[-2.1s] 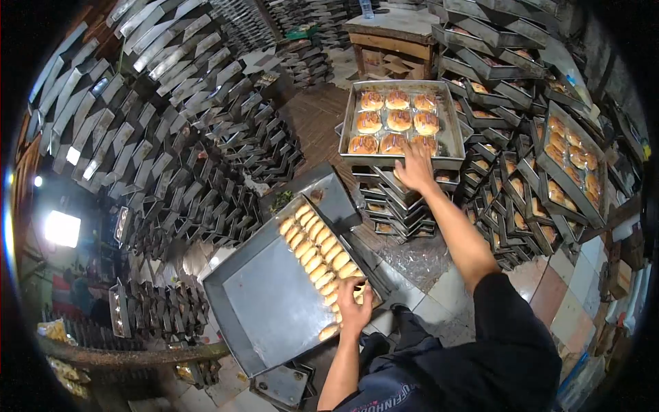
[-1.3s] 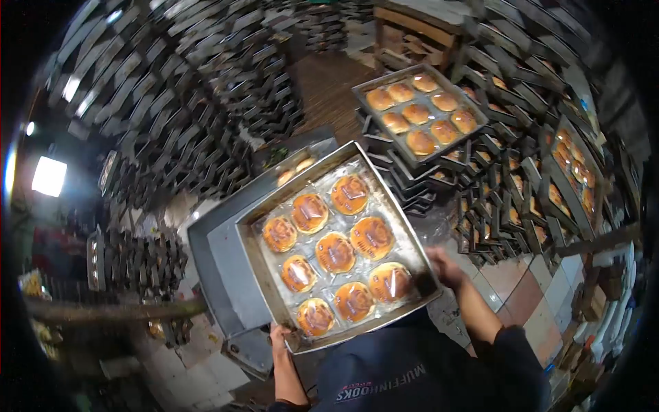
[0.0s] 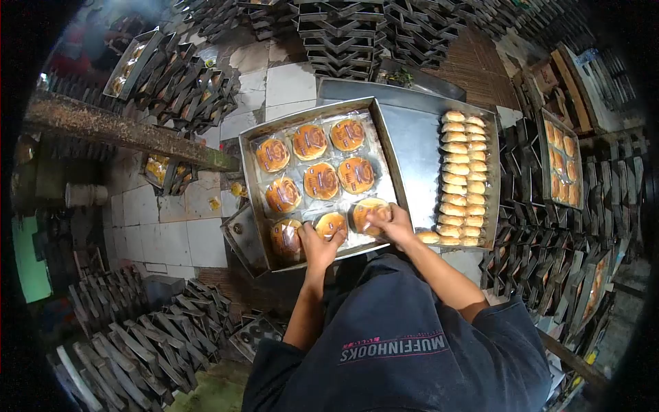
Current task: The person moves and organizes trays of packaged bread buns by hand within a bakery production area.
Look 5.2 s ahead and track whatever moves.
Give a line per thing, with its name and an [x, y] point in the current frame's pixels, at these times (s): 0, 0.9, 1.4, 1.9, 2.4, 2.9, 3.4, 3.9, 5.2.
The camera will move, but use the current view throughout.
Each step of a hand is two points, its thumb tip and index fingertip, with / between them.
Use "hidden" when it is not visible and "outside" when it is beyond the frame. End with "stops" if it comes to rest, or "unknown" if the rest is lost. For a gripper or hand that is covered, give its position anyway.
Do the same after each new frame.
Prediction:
bunch of five wrapped buns: [371, 216] [311, 167] [294, 114] [454, 151] [444, 187] [432, 206] stops
bunch of four wrapped buns: [287, 238] [287, 238] [287, 238] [287, 238] [287, 238] [290, 235] [310, 226] [275, 153] [437, 144]
left hand: [339, 234]/[314, 225] [298, 171]/[305, 167] [277, 114]/[292, 112] [441, 147]/[441, 144] [436, 168]/[444, 183] [320, 220]/[299, 222] [307, 228]/[289, 223] [256, 158]/[256, 160] [428, 133]/[435, 142]
right hand: [370, 218]/[378, 208] [324, 159]/[327, 159] [310, 100]/[301, 112] [480, 145]/[457, 155] [439, 202]/[451, 182] [407, 189]/[405, 162] [320, 208]/[319, 216] [276, 145]/[282, 148] [450, 145]/[453, 136]

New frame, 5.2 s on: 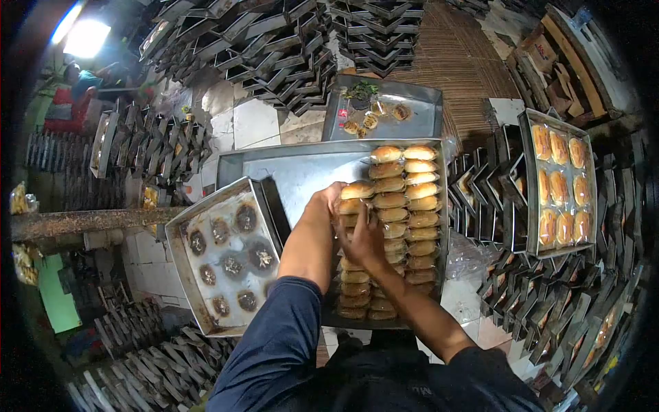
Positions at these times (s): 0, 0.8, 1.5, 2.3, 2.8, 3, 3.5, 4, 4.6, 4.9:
square metal baking tray: [229, 260] [219, 260] [249, 272] [235, 273] stops
square metal baking tray: [559, 185] [559, 185] [559, 185] [559, 185] [564, 191] [562, 210] [329, 301] [229, 275] [231, 270] [231, 270]
bunch of three wrapped buns: hidden hidden hidden hidden hidden hidden [384, 260] [222, 240] [215, 245] [197, 239]
bunch of five wrapped buns: hidden hidden hidden hidden hidden hidden [394, 368] [259, 319] [239, 317] hidden
wrapped bun: hidden hidden hidden hidden hidden hidden [394, 304] [260, 272] stops
left hand: [350, 186]/[363, 193] [246, 316]/[252, 311] [240, 313]/[240, 314] [211, 305]/[204, 304] [361, 306]/[352, 294] [492, 308]/[482, 280] [260, 348]/[262, 335] [187, 313]/[176, 301] [175, 258]/[175, 248] [186, 245]/[192, 230]
right hand: [340, 223]/[358, 200] [233, 302]/[237, 278] [229, 308]/[229, 288] [244, 329]/[239, 312] [539, 246]/[533, 249] [530, 274]/[524, 268] [433, 341]/[423, 327] [283, 277]/[285, 256] [210, 239]/[220, 234] [188, 235]/[209, 231]

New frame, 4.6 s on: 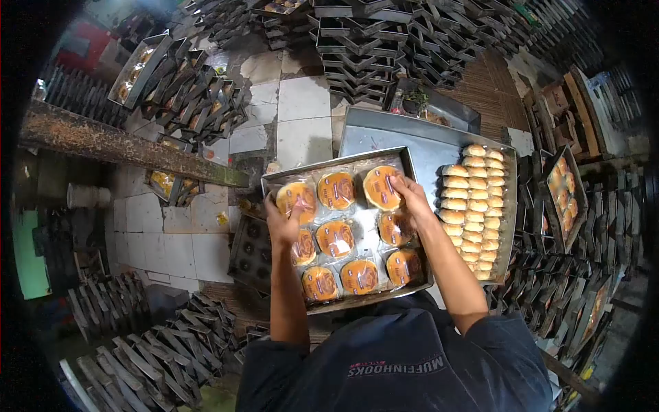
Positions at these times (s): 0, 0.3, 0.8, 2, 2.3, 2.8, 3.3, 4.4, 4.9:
square metal baking tray: [347, 232] [347, 232] [347, 232] [347, 232] [351, 229] [438, 220] [502, 243] [496, 241] [496, 241]
bunch of three wrapped buns: [383, 187] [334, 183] [469, 156] [455, 150] stops
bunch of five wrapped buns: [404, 267] hidden hidden hidden [424, 272] [482, 274] [526, 288] [524, 284] [499, 280]
wrapped bun: [395, 227] [395, 227] [395, 227] [395, 227] [391, 227] [481, 232] [523, 254] [524, 246] [524, 246]
left hand: [298, 201]/[285, 192] [321, 187]/[317, 174] [463, 154]/[457, 140] [472, 155]/[457, 165] [334, 232]/[299, 222] [398, 258]/[396, 257] [495, 261]/[484, 250] [496, 239]/[485, 220] [500, 290]/[501, 274]
right hand: [391, 178]/[386, 178] [339, 173]/[346, 178] [489, 164]/[485, 153] [458, 197]/[466, 173] [456, 232]/[457, 220] [500, 274]/[499, 267] [536, 287]/[549, 274] [533, 286]/[531, 281] [519, 280]/[510, 275]

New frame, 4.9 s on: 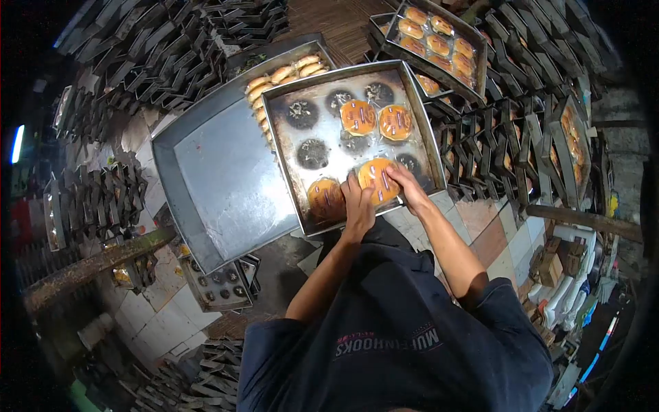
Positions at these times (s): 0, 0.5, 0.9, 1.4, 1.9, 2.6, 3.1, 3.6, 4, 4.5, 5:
square metal baking tray: [353, 144] [353, 144] [353, 144] [353, 144] [353, 144] [353, 144] [353, 144] [353, 144] [353, 144] [326, 147] [183, 300]
bunch of five wrapped buns: [379, 180] [330, 179] [361, 89] [209, 152] [265, 192] [278, 199] [278, 199] [278, 199] [278, 199] hidden hidden
wrapped bun: [394, 123] [394, 123] [394, 123] [394, 123] [394, 123] [394, 123] [310, 115] [260, 168] [225, 173] hidden hidden
left hand: [375, 194]/[364, 175] [314, 183]/[322, 171] [344, 77]/[349, 85] [176, 155]/[206, 137] [249, 165]/[275, 181] [227, 220]/[229, 218] [254, 185]/[258, 181] [207, 244]/[200, 241] [214, 241]/[209, 239] [308, 243]/[290, 225] [209, 314]/[213, 311]
right hand: [389, 169]/[382, 168] [350, 168]/[344, 158] [382, 76]/[362, 79] [227, 127]/[225, 140] [239, 191]/[256, 185] [282, 145]/[275, 117] [328, 121]/[299, 96] [236, 171]/[250, 160] [239, 193]/[236, 178] [431, 171]/[409, 167] [220, 200]/[214, 177]

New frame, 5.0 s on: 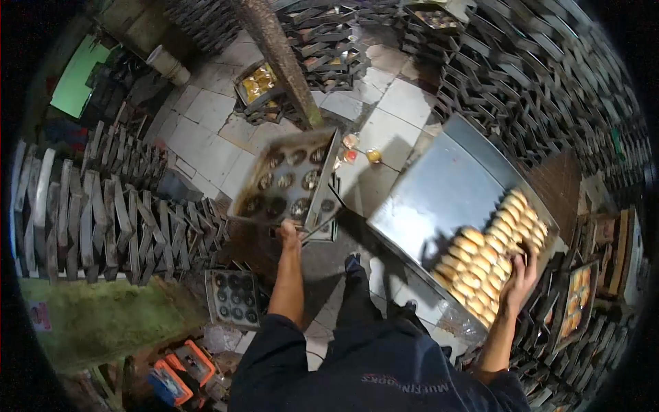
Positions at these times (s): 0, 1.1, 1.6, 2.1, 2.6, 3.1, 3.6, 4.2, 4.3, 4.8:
square metal baking tray: [286, 180] [302, 190] [295, 196] [290, 202] stops
square metal baking tray: [577, 301] [577, 301] [576, 302] [553, 312] [503, 298] stops
bunch of five wrapped buns: hidden hidden [557, 333] [516, 341] [488, 338] [490, 337] [521, 322] [511, 296] [524, 303] [554, 286]
pair of wrapped buns: hidden hidden [587, 298] [564, 286] [523, 267] stops
left hand: [290, 219]/[289, 220] [302, 197]/[297, 197] [493, 276]/[496, 265] [517, 325]/[520, 310] [470, 276]/[477, 270] [488, 330]/[485, 309] [519, 325]/[518, 310] [513, 291]/[510, 281] [528, 294]/[528, 287] [561, 277]/[554, 281]
right hand: [518, 256]/[524, 241] [455, 377]/[453, 379] [562, 343]/[554, 341] [522, 372]/[526, 366] [485, 357]/[477, 354] [492, 343]/[497, 338] [531, 331]/[526, 325] [533, 308]/[521, 295] [544, 313]/[532, 298] [567, 299]/[556, 286]

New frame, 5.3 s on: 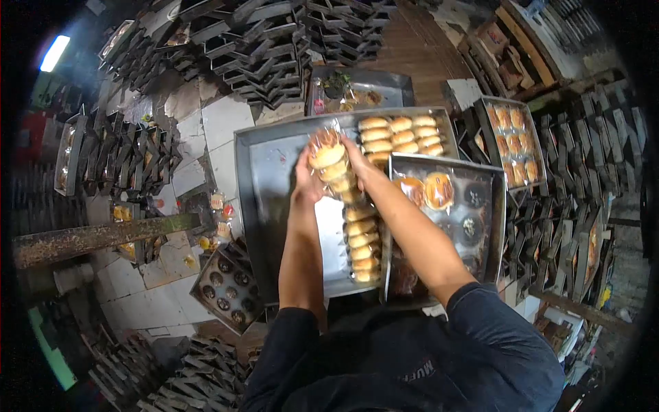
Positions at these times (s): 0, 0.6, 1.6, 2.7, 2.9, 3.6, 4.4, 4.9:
bunch of five wrapped buns: [333, 165] [350, 175] [392, 200] hidden hidden hidden hidden hidden
pair of wrapped buns: [439, 191] [439, 191] [448, 195] [338, 128] [339, 131] [345, 132] stops
pair of wrapped buns: [409, 192] [409, 192] [409, 192] [409, 192] [409, 192] [407, 192] [459, 252] [356, 271]
left hand: [309, 147]/[335, 147] [336, 152]/[341, 166] [432, 240]/[403, 230] [325, 120]/[337, 128] [320, 129]/[329, 134] [334, 171]/[334, 169] [441, 277]/[422, 263] [350, 285]/[337, 256]
right hand: [344, 133]/[326, 146] [323, 136]/[332, 133] [453, 204]/[461, 191] [336, 154]/[339, 124] [339, 159]/[340, 128] [413, 194]/[438, 189] [481, 249]/[470, 240] [375, 276]/[378, 250]

